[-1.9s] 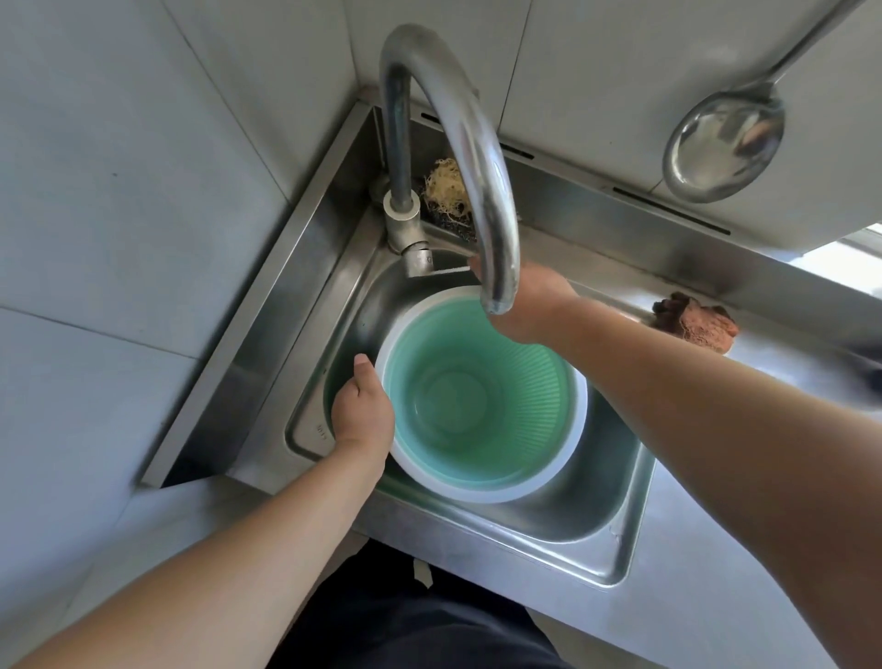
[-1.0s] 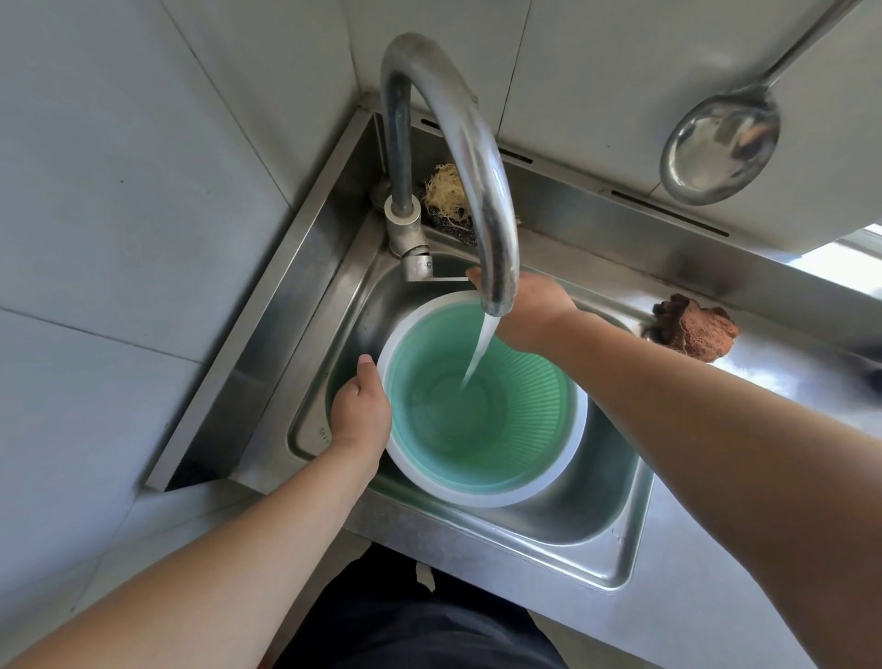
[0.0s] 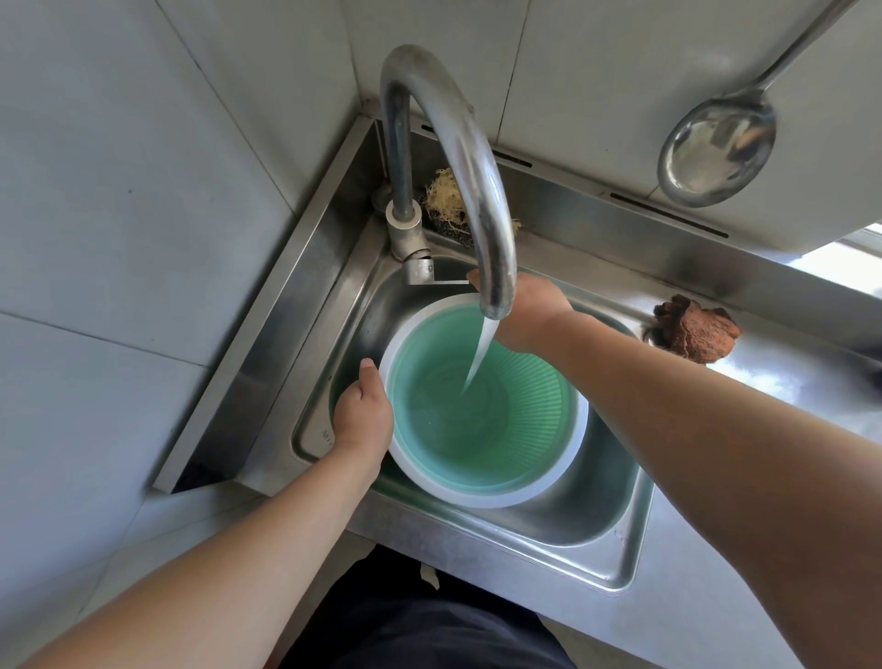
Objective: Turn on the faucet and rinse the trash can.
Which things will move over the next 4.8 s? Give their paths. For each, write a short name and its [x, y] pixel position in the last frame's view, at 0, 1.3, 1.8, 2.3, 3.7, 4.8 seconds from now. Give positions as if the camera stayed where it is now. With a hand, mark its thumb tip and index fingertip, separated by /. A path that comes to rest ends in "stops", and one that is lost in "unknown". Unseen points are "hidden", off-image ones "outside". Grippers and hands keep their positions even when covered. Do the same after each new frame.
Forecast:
green trash can with white rim: [482, 400] [484, 401] [484, 400] [484, 400] [556, 429] [550, 427]
left hand: [366, 361]/[395, 393] [367, 362]/[390, 398] [366, 362]/[393, 389] [368, 362]/[393, 390] [460, 324]/[469, 353] [437, 351]/[460, 375]
right hand: [507, 305]/[470, 266] [497, 287]/[490, 291] unknown

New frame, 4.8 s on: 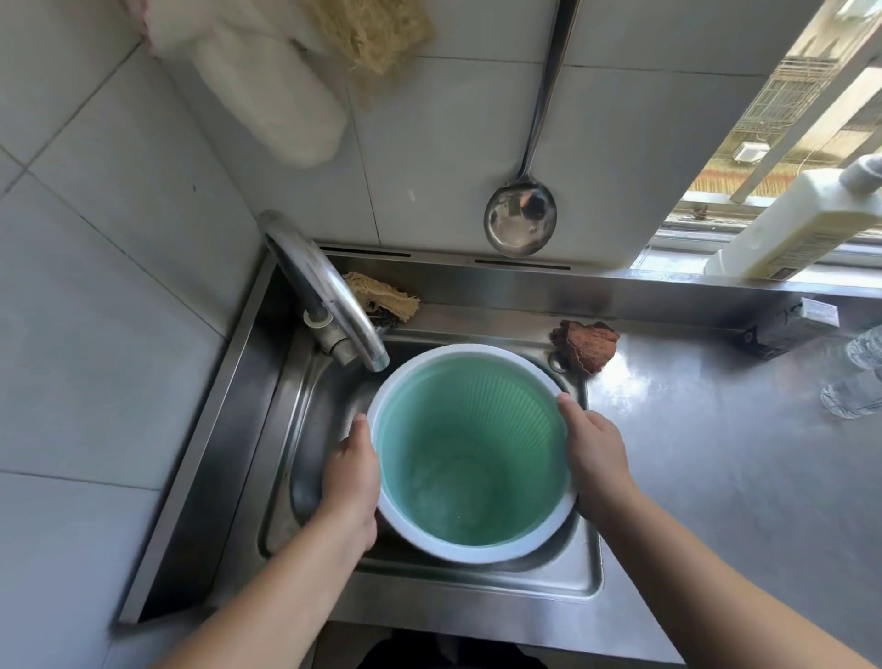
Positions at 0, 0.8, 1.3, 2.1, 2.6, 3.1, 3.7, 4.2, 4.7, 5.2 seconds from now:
green trash can with white rim: [471, 454] [466, 444] [463, 445] [487, 442] [510, 437] [562, 495] [608, 530] [632, 541] [646, 549] [650, 553]
left hand: [360, 416]/[389, 433] [352, 399]/[378, 413] [351, 409]/[379, 425] [364, 400]/[403, 419] [377, 402]/[401, 397] [434, 473]/[454, 478] [481, 501]/[491, 490] [492, 528]/[499, 519] [501, 544]/[508, 534] [513, 561]/[512, 551]
right hand: [561, 392]/[559, 434] [561, 396]/[551, 435] [556, 389]/[554, 434] [584, 392]/[567, 394] [610, 334]/[574, 328] [635, 360]/[635, 377] [648, 396]/[639, 398] [627, 392]/[623, 405] [612, 381]/[603, 390] [575, 364]/[570, 359]

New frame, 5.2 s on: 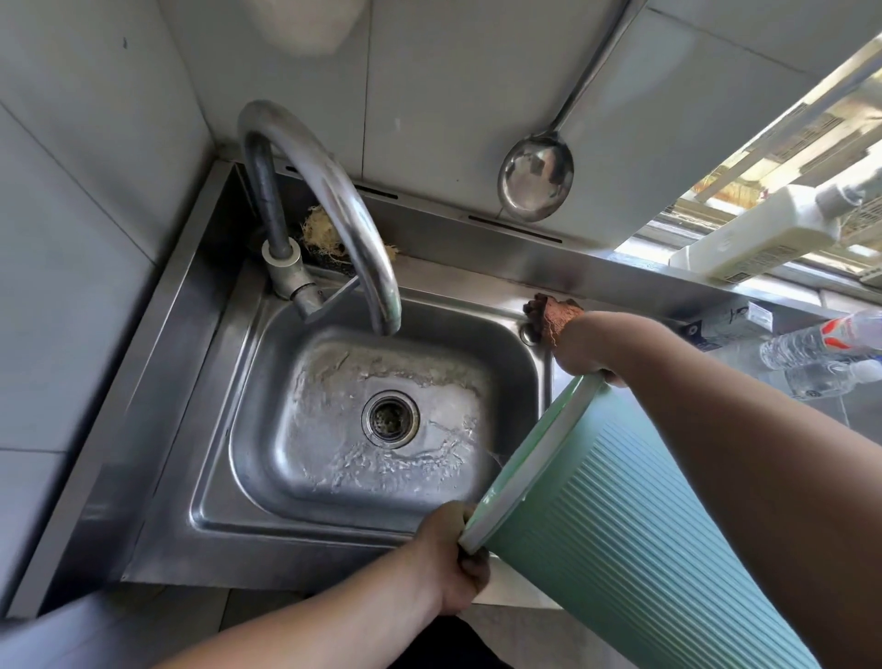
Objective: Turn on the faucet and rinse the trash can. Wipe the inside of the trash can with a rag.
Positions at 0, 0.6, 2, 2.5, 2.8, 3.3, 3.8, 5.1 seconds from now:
green trash can with white rim: [627, 531] [622, 522] [419, 410] [438, 410] [434, 421] [445, 415] [422, 410] [448, 472]
reddish-brown rag: [553, 317] [553, 317] [550, 310] [516, 333] [454, 382] [442, 336] [355, 372] [425, 382]
left hand: [482, 530]/[487, 523] [464, 518]/[471, 509] [324, 364]/[340, 387] [357, 356]/[364, 379] [361, 372]/[363, 414] [343, 389]/[363, 425] [324, 375]/[349, 404] [422, 366]/[387, 408]
right hand: [573, 344]/[572, 339] [554, 338]/[554, 334] [530, 325]/[562, 309] [532, 317]/[506, 324] [508, 353]/[471, 354] [452, 307]/[408, 337] [376, 337]/[328, 366] [432, 424]/[426, 416]

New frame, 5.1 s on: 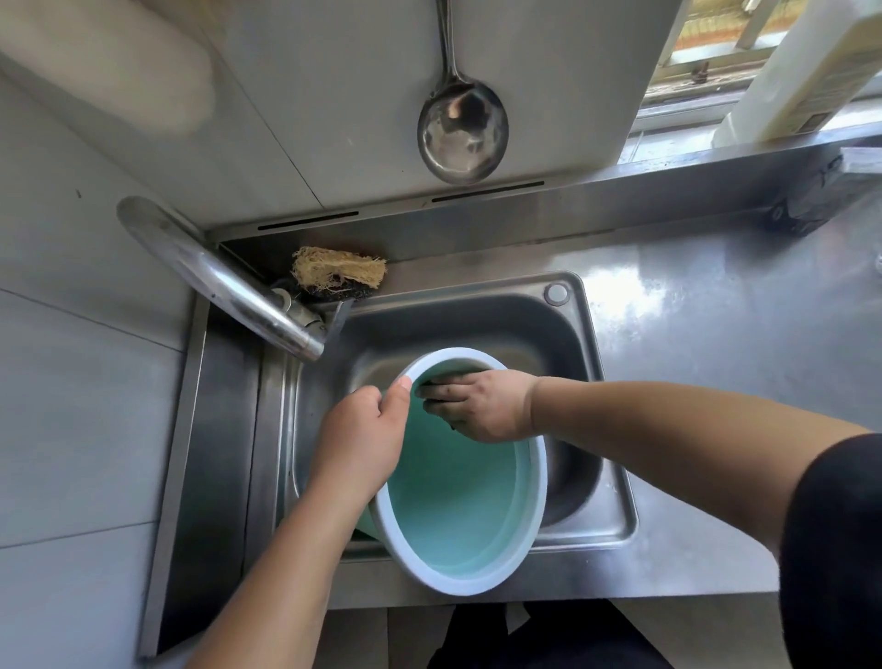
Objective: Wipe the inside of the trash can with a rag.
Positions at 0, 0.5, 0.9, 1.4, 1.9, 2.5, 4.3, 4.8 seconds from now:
green trash can with white rim: [455, 473] [448, 468] [433, 465] [427, 471] [411, 469] [392, 460] [414, 459] [418, 459]
reddish-brown rag: [438, 382] [416, 519] [358, 516] [414, 392] [376, 533] [347, 487] [411, 413] [377, 456]
left hand: [400, 373]/[375, 425] [374, 382]/[354, 440] [348, 395]/[346, 444] [349, 396]/[344, 451] [309, 410]/[321, 457] [307, 408]/[324, 447] [321, 415]/[335, 463] [327, 422]/[348, 461]
right hand: [458, 422]/[451, 415] [411, 519]/[423, 520] [329, 474]/[321, 484] [428, 387]/[419, 367] [383, 539]/[397, 549] [357, 478]/[342, 469] [412, 407]/[405, 396] [360, 441]/[354, 456]

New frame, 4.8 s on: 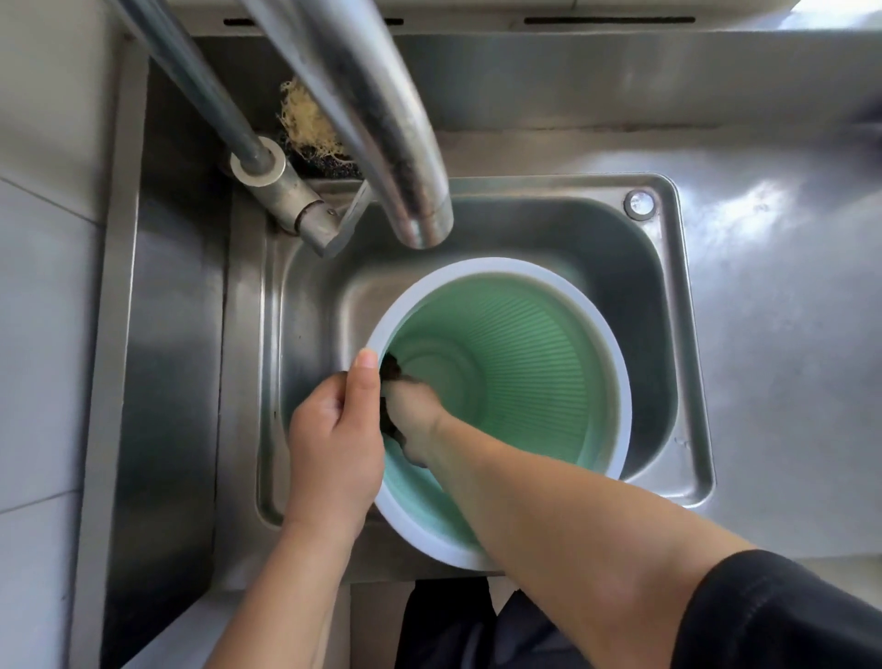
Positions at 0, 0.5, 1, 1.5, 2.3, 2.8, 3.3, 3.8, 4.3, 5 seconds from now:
green trash can with white rim: [496, 411] [528, 410] [525, 420] [534, 409] [508, 414] [525, 419] [536, 423] [531, 415] [533, 417] [548, 410]
reddish-brown rag: [390, 393] [489, 403] [455, 343] [426, 430] [403, 431] [534, 420] [494, 475] [527, 545] [696, 166] [720, 152]
left hand: [365, 352]/[383, 406] [401, 351]/[386, 413] [409, 351]/[385, 412] [406, 341]/[399, 401] [381, 342]/[392, 392] [407, 341]/[400, 403] [419, 333]/[396, 409] [407, 334]/[398, 403] [415, 334]/[407, 397] [422, 333]/[415, 393]
right hand: [369, 374]/[359, 392] [496, 415]/[497, 392] [478, 367]/[455, 340] [394, 391]/[393, 407] [407, 463]/[403, 476] [556, 445]/[544, 423] [515, 486]/[515, 483] [540, 597]/[523, 538] [708, 187]/[707, 160] [662, 219]/[677, 175]

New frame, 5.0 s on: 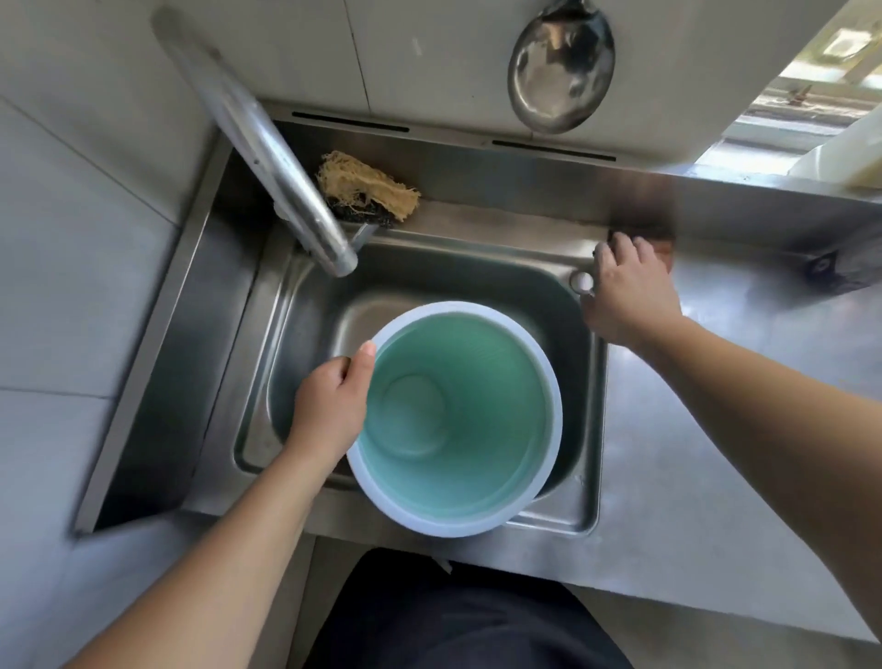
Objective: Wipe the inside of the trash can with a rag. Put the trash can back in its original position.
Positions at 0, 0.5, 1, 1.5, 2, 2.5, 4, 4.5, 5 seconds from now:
green trash can with white rim: [453, 419] [441, 425] [445, 500] outside outside outside outside outside outside
left hand: [367, 341]/[362, 387] [364, 339]/[375, 378] [387, 369]/[387, 412] outside/[679, 667] outside outside outside outside outside
right hand: [584, 296]/[605, 265] [550, 491]/[571, 530] outside outside outside outside outside outside outside

